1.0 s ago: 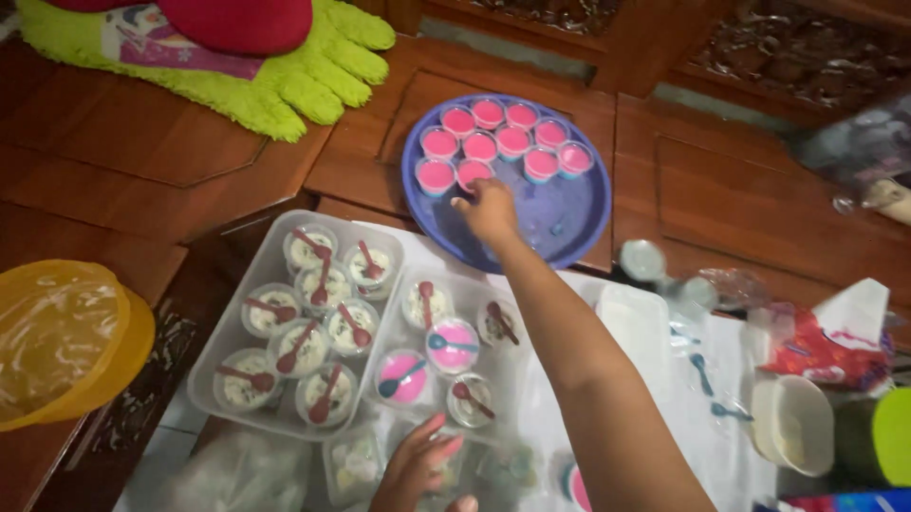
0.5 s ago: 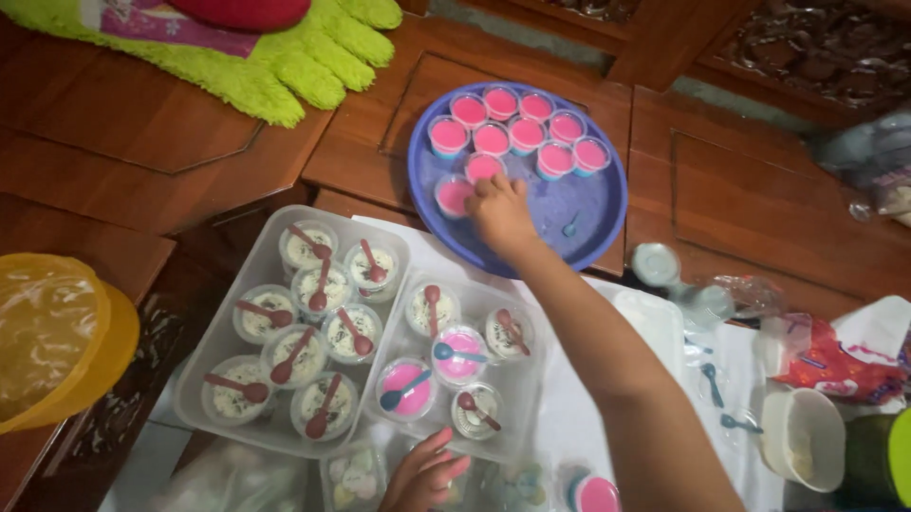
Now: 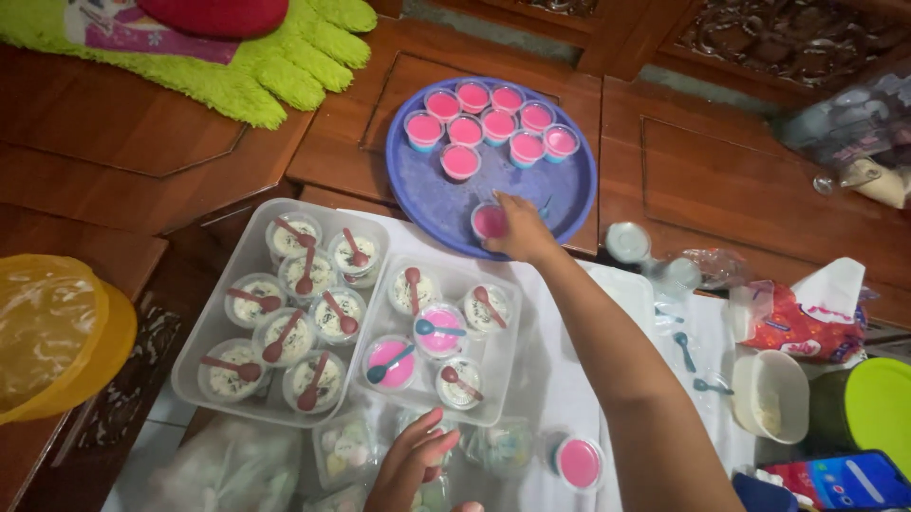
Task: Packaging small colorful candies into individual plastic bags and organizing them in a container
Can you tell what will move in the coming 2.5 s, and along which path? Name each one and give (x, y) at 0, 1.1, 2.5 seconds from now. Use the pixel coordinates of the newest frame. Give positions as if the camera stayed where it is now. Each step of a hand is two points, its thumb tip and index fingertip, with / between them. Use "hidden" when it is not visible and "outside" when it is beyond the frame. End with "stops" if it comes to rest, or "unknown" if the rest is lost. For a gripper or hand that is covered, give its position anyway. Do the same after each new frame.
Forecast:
small cup of pink and blue pudding: (527, 148) (527, 148) (558, 201)
left hand: (480, 508)/(457, 442) (443, 456)/(446, 428) (458, 483)/(469, 457)
right hand: (489, 247)/(497, 192) (543, 197)/(542, 170) (544, 230)/(566, 176)

